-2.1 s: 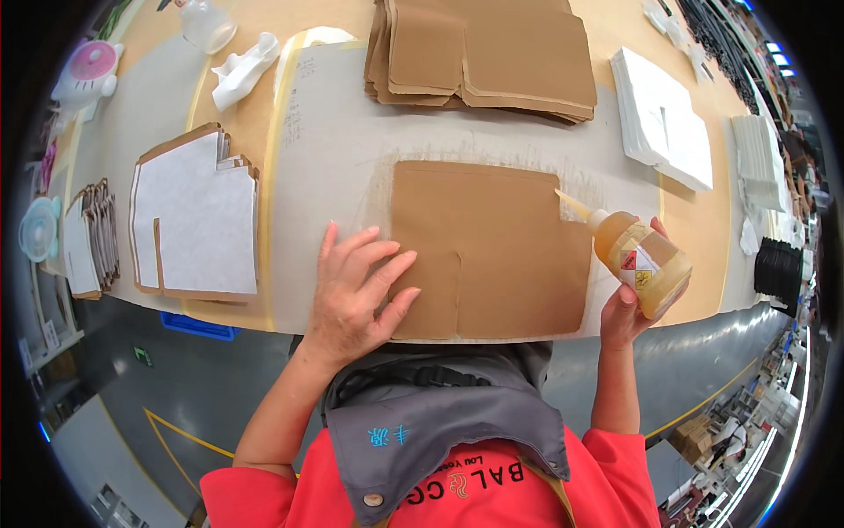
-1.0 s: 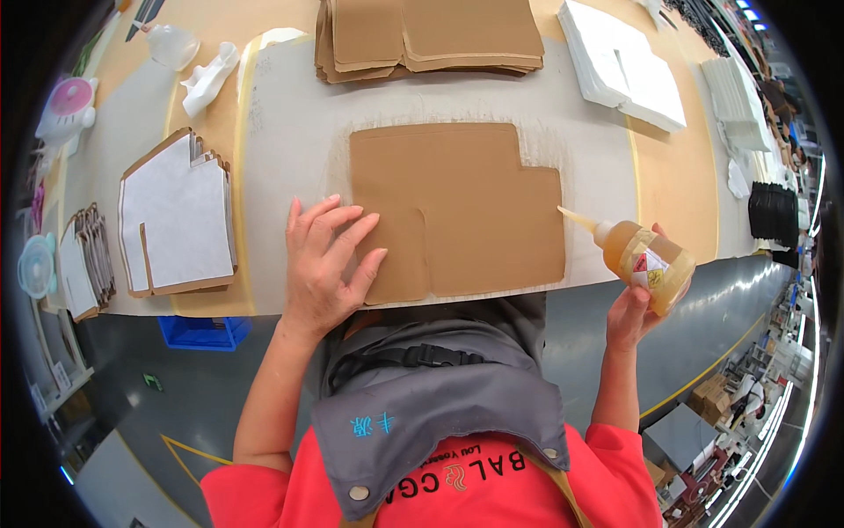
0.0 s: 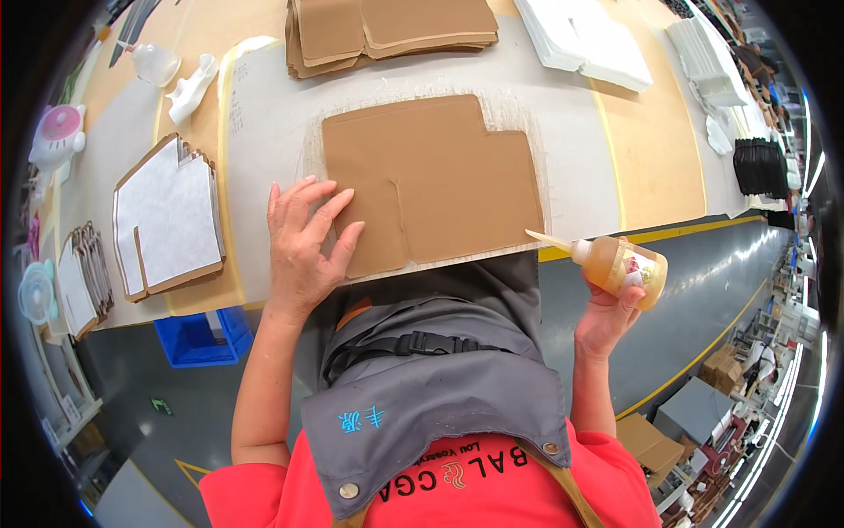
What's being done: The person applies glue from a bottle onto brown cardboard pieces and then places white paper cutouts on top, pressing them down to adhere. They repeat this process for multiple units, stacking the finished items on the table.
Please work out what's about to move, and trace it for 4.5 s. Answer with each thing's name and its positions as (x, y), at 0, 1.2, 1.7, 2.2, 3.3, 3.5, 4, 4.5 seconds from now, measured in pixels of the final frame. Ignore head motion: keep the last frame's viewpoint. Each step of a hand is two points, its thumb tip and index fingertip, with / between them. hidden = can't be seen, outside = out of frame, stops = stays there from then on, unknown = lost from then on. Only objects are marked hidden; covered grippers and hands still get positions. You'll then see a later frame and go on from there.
amber glue bottle with nozzle: (621, 268) (543, 202) (497, 212) (520, 212) (575, 179) (513, 168) (515, 195) (519, 236)
right hand: (643, 293)/(639, 251) (557, 251)/(586, 155) (468, 284)/(542, 165) (515, 267)/(568, 169) (626, 203)/(590, 148) (554, 194)/(549, 131) (551, 217)/(549, 149) (548, 270)/(540, 182)

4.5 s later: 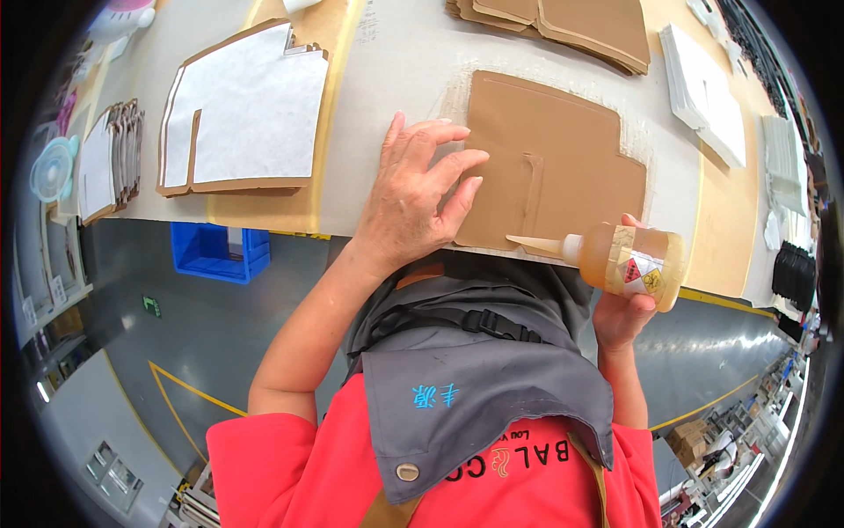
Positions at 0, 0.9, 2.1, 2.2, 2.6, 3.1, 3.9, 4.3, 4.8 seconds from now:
amber glue bottle with nozzle: (629, 263) (629, 111) (604, 234) (603, 249) (717, 231) stops
left hand: (468, 182)/(478, 160) (435, 155)/(448, 137) (439, 152)/(452, 136) (436, 151)/(450, 135) (424, 154)/(438, 136) (432, 148)/(452, 132) (656, 58)/(666, 59) (646, 65)/(669, 64) (655, 63)/(680, 66)
right hand: (647, 304)/(648, 219) (663, 122)/(634, 86) (628, 279)/(628, 183) (611, 314)/(629, 194) (754, 245)/(727, 206) (732, 158)/(738, 156) (678, 64)/(677, 70) (678, 63)/(675, 68) (710, 72)/(702, 74)

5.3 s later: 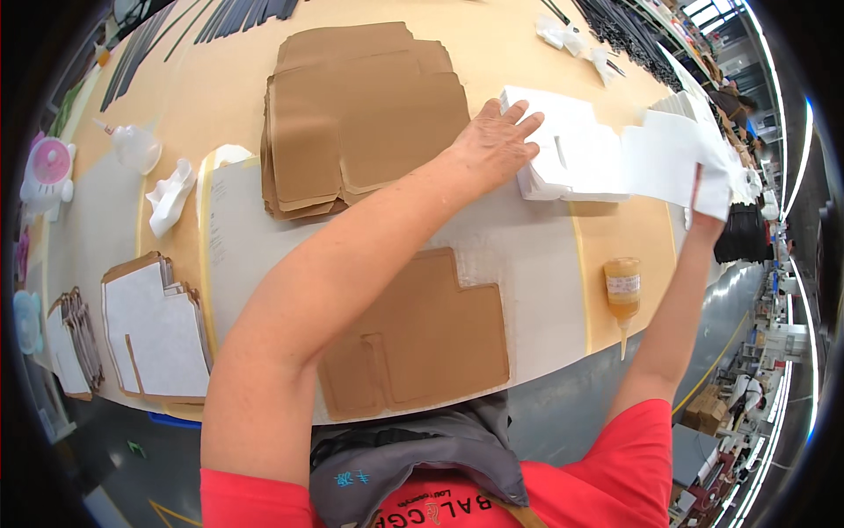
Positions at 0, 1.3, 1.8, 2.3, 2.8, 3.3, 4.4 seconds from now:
white paper cutout with slit: (675, 161) (371, 343) (397, 366) (410, 338) (411, 334) stops
left hand: (504, 146)/(530, 145) (343, 380)/(375, 314) (327, 374)/(340, 347) (350, 336)/(361, 317) (352, 329)/(363, 314) (352, 327)/(363, 312) (338, 345)/(313, 294)
right hand: (707, 168)/(713, 153) (473, 363)/(453, 343) (478, 373)/(471, 357) (492, 335)/(487, 316) stops

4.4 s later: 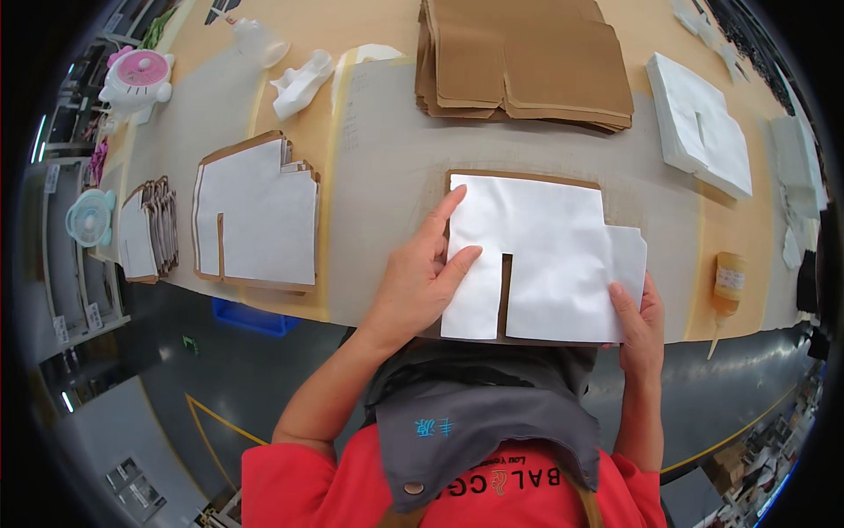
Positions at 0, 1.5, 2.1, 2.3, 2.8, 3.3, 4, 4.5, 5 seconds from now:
left hand: (469, 254)/(454, 197) (473, 288)/(460, 221) (463, 273)/(462, 219) (490, 266)/(508, 222) (577, 285)/(609, 264) (587, 309)/(610, 267) (512, 240)/(513, 182) (505, 313)/(516, 250) (434, 241)/(418, 192)
right hand: (616, 282)/(613, 262) (619, 279)/(615, 263) (619, 285)/(627, 262) (620, 286)/(638, 257) (613, 291)/(642, 253) (592, 348)/(605, 319) (535, 233)/(568, 173) (559, 298)/(603, 236) (498, 190)/(502, 182)

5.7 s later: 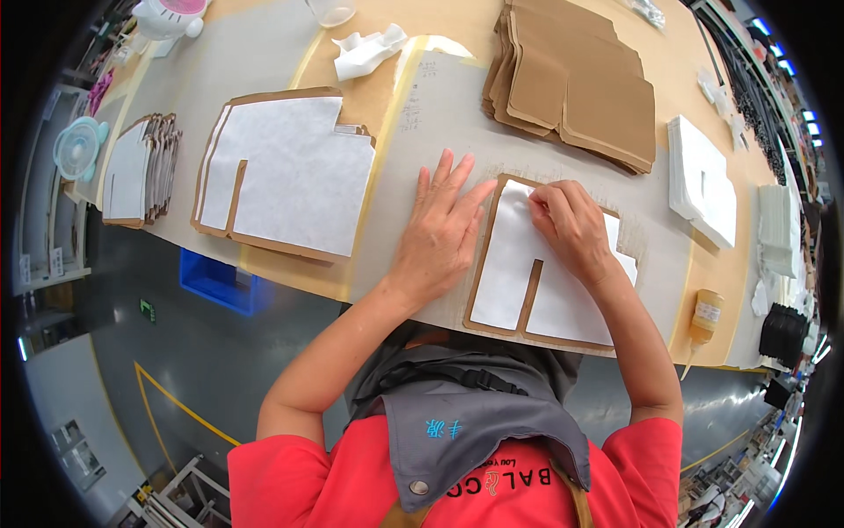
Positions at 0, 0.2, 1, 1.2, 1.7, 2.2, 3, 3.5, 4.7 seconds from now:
white paper cutout with slit: (549, 261) (550, 262) (550, 262) (550, 266) (550, 266) (550, 261) (546, 260) (565, 268) (572, 322)
left hand: (475, 212)/(492, 184) (471, 210)/(497, 184) (471, 209)/(499, 182) (463, 207)/(493, 183) (455, 200)/(484, 175) (452, 193)/(482, 175) (464, 207)/(499, 191) (490, 210)/(497, 204) (513, 224)/(514, 210)
right hand: (541, 203)/(542, 200) (542, 204)/(543, 201) (541, 206)/(542, 193) (515, 247)/(517, 185) (502, 253)/(510, 181) (530, 195)/(534, 191) (540, 208)/(539, 201) (706, 300)/(733, 298) (608, 338)/(608, 344)

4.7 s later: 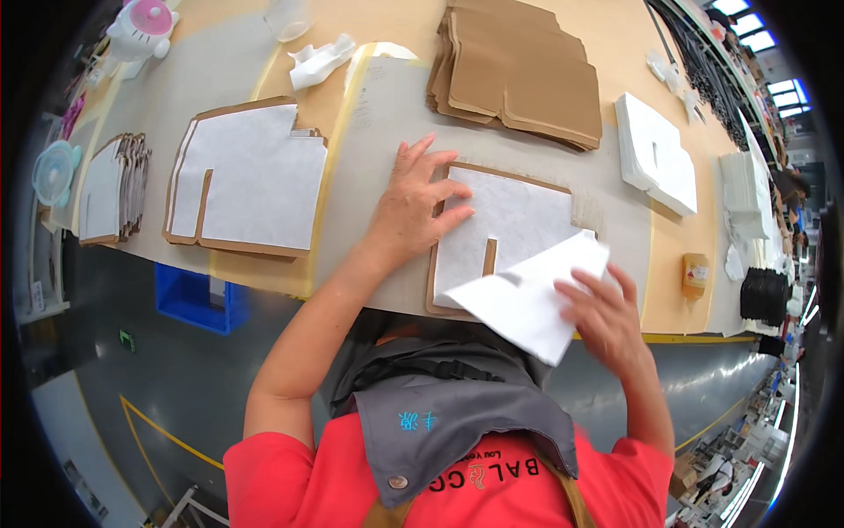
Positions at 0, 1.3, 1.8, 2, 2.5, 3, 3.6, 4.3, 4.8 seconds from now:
notched brown cardboard piece: (491, 255) (491, 255) (491, 255) (491, 255) (491, 255) (491, 255) (491, 255) (485, 264) (490, 290)
white paper cutout with slit: (534, 297) (657, 279) stops
white paper cutout with slit: (512, 227) (512, 227) (512, 227) (512, 227) (512, 227) (512, 227) (512, 227) (508, 238) (529, 250)
left hand: (465, 211)/(464, 197) (443, 289)/(479, 291) (449, 297)/(485, 301) (459, 299)/(493, 301) (495, 313)/(524, 291) (587, 338)/(605, 292) (480, 320)/(490, 266) (442, 289)/(441, 237) (460, 259)/(443, 205)
right hand: (574, 310)/(574, 315) (540, 319)/(537, 295) (514, 334)/(512, 306) (535, 331)/(539, 291) (584, 334)/(599, 295) (622, 294)/(629, 265) (563, 220)/(577, 201) (546, 201)/(562, 190) (608, 269)/(615, 256)

